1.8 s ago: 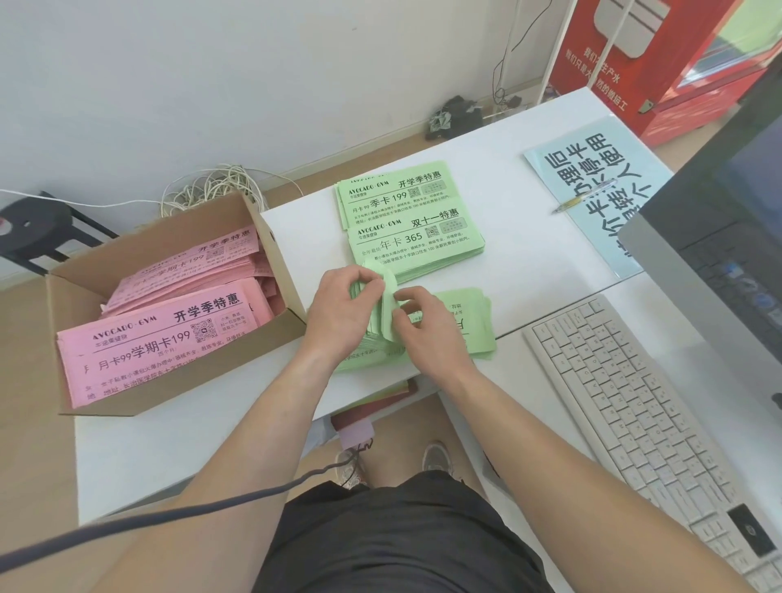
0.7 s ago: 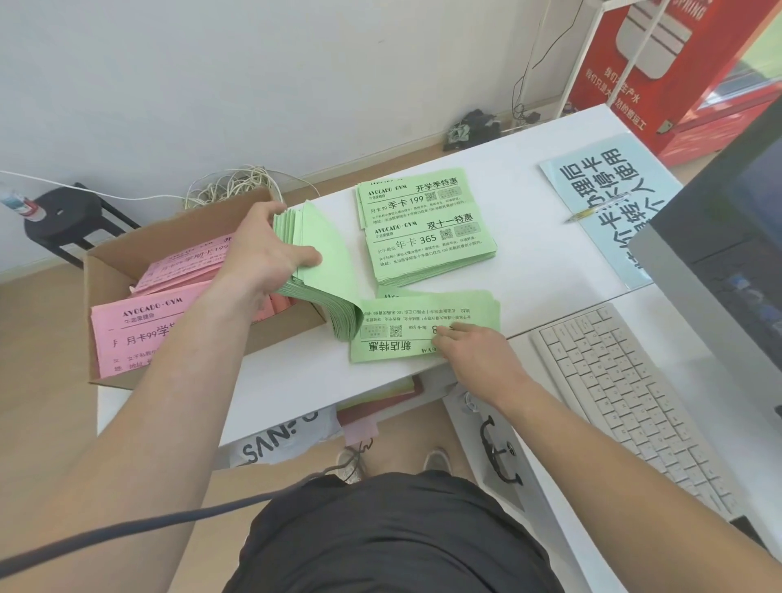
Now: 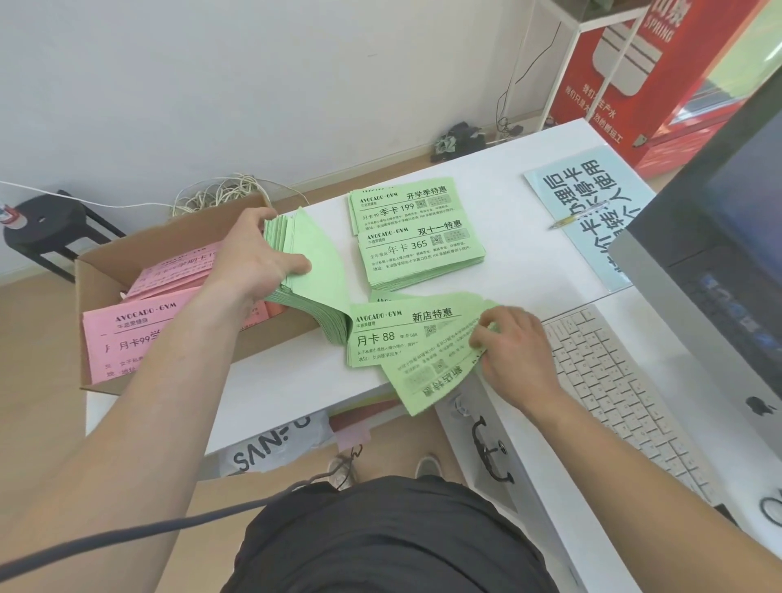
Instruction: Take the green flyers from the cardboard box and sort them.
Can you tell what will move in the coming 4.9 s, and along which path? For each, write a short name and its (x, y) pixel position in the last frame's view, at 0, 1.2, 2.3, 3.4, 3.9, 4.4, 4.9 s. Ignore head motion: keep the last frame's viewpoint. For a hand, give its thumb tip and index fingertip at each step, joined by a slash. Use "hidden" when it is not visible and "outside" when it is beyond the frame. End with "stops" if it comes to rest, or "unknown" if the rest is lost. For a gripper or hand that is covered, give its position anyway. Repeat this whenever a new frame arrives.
stack of green 88 flyers: (312, 271) (312, 270) (310, 276) (389, 295) (380, 302) (420, 321) (431, 330)
single green 88 flyer: (437, 358) (430, 320) (412, 330) (414, 340) (414, 340) hidden hidden
left hand: (313, 266)/(275, 212) (304, 268)/(273, 213) (299, 270)/(269, 219) (408, 314)/(371, 250) (337, 304)/(339, 277) (355, 310)/(349, 288) (451, 322)/(451, 312)
right hand: (491, 356)/(480, 350) (412, 293)/(406, 291) (391, 296)/(404, 289) (367, 255)/(387, 281) (419, 287)/(417, 276) (463, 304)/(453, 292) (463, 301)/(462, 307)

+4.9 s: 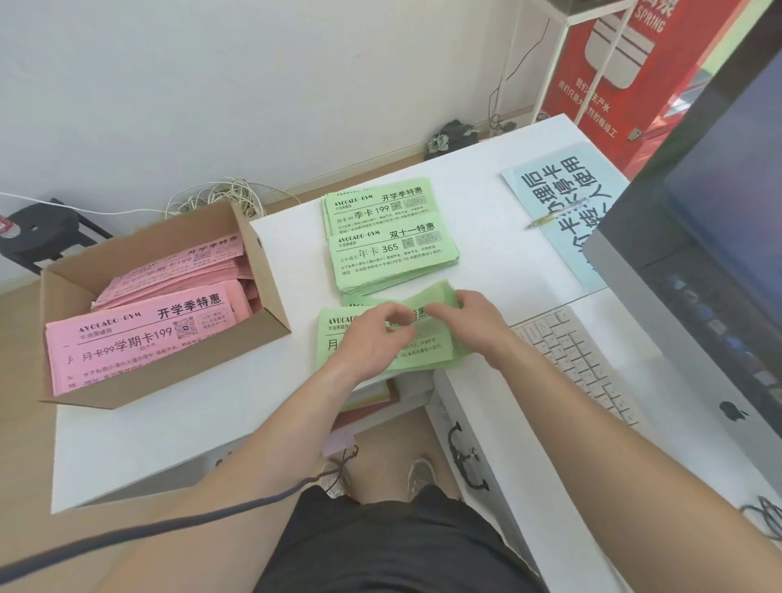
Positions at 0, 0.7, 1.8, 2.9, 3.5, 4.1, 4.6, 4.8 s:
left hand: (415, 327)/(416, 316) (415, 308)/(395, 302) (412, 316)/(402, 305) (401, 315)/(398, 312) (373, 322)/(375, 308) (384, 326)/(386, 315) stops
right hand: (429, 305)/(429, 311) (414, 314)/(416, 303) (414, 312)/(414, 309) (411, 312)/(414, 307) (462, 326)/(458, 315) (391, 325)/(406, 310) (453, 316)/(447, 307) (469, 325)/(461, 314)

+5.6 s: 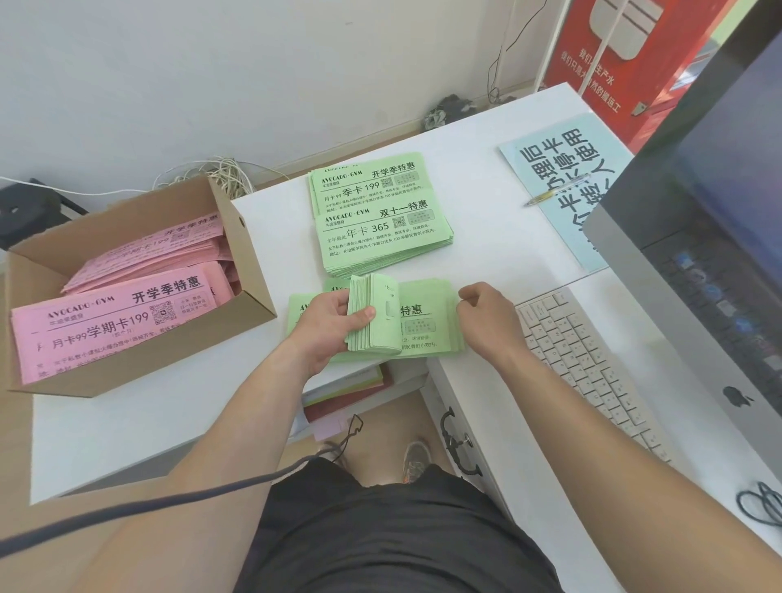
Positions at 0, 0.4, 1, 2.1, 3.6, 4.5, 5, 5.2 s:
left hand: (374, 311)/(379, 302) (373, 312)/(379, 299) (373, 310)/(381, 297) (363, 311)/(380, 296) (374, 308)/(382, 295) (369, 310)/(383, 294) (362, 328)/(382, 299) (345, 312)/(356, 289)
right hand: (468, 305)/(464, 290) (440, 306)/(440, 301) (467, 310)/(448, 300) (462, 303)/(454, 293) (445, 304)/(436, 298) (439, 292)/(430, 287) (432, 278)/(427, 267) (411, 279)/(415, 263)

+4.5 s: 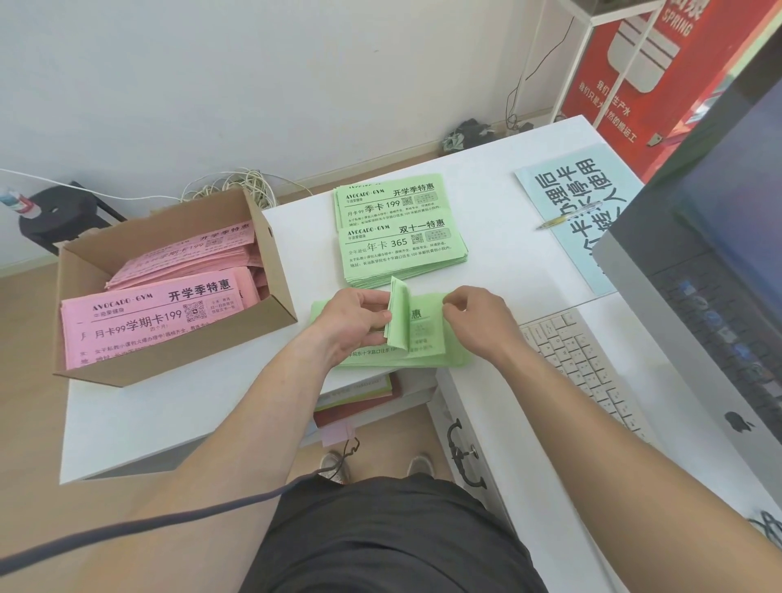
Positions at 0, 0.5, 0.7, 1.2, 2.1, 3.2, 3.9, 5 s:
stack of green 88 flyers: (396, 326) (390, 329) (384, 332) (379, 332) (391, 329) (395, 332) (392, 332) (382, 320)
left hand: (386, 319)/(400, 305) (378, 335)/(399, 309) (364, 319)/(375, 299) (333, 349)/(312, 311) (362, 352)/(323, 289) (355, 340)/(326, 298) (356, 340)/(328, 297) (346, 342)/(331, 297)
right hand: (452, 306)/(445, 301) (446, 292)/(442, 281) (426, 292)/(431, 278) (422, 317)/(455, 285) (368, 357)/(384, 296) (385, 338)/(405, 293) (384, 338)/(403, 293) (384, 347)/(396, 296)

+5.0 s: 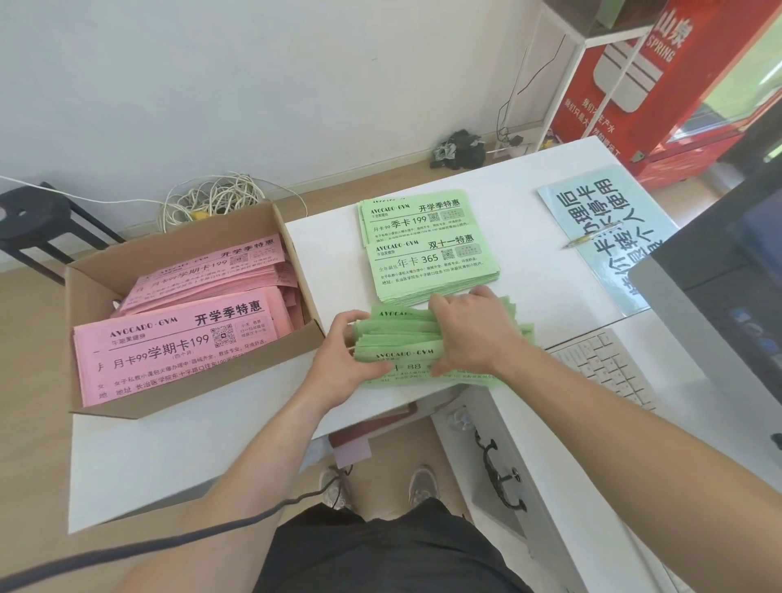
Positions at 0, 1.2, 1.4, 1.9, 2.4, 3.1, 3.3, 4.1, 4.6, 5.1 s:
stack of green 88 flyers: (428, 345) (429, 326) (427, 326) (427, 326) (427, 317) (430, 322) (438, 305) (514, 165) (530, 181) (523, 187)
left hand: (390, 368)/(371, 320) (385, 358)/(374, 311) (390, 362)/(379, 312) (385, 353)/(367, 316) (388, 352)/(371, 310) (397, 357)/(383, 326) (407, 343)/(388, 305) (492, 189)/(481, 179) (520, 184)/(497, 190) (489, 171)/(464, 179)
right hand: (430, 372)/(444, 320) (475, 349)/(485, 308) (468, 346)/(477, 311) (473, 345)/(482, 305) (469, 344)/(483, 300) (460, 341)/(473, 300) (467, 326)/(484, 284) (548, 165)/(575, 136) (555, 176)/(569, 168) (553, 175)/(577, 161)

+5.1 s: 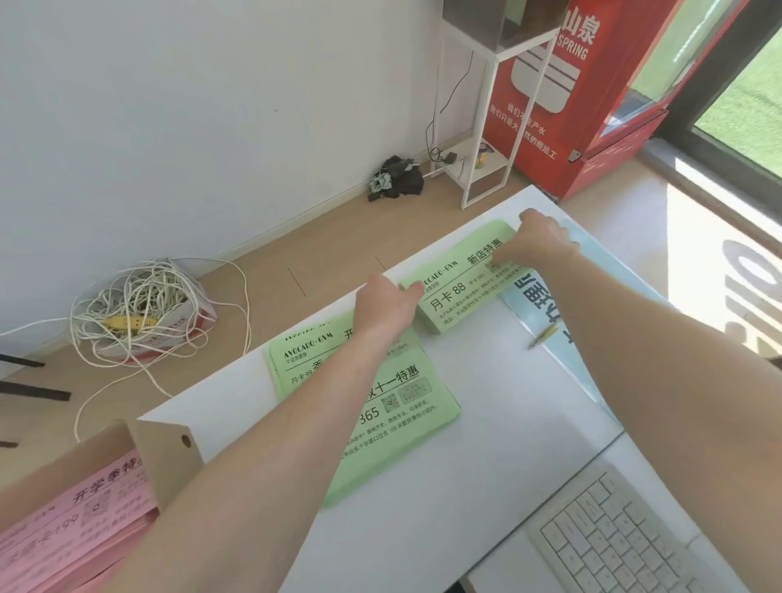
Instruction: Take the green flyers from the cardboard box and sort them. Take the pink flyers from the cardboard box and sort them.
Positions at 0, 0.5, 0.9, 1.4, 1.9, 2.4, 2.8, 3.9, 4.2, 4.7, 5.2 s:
stack of green 199 flyers: (315, 348) (341, 349) (338, 345) (332, 343) stops
stack of green 365 flyers: (385, 412) (385, 412) (385, 412) (385, 412) (372, 420) (379, 398) (349, 445) (343, 460) stops
left hand: (417, 280)/(391, 287) (301, 356)/(264, 341) (308, 371)/(265, 344) (299, 384)/(248, 363) (349, 509)/(294, 406) (351, 482)/(303, 397) (253, 481)/(229, 433) outside outside outside outside
right hand: (496, 261)/(520, 234) (392, 327)/(393, 327) (382, 345)/(391, 320) (385, 352)/(395, 330) (433, 446)/(432, 354) (442, 420)/(446, 367) (351, 444)/(372, 378) outside outside outside (274, 575)/(291, 544)

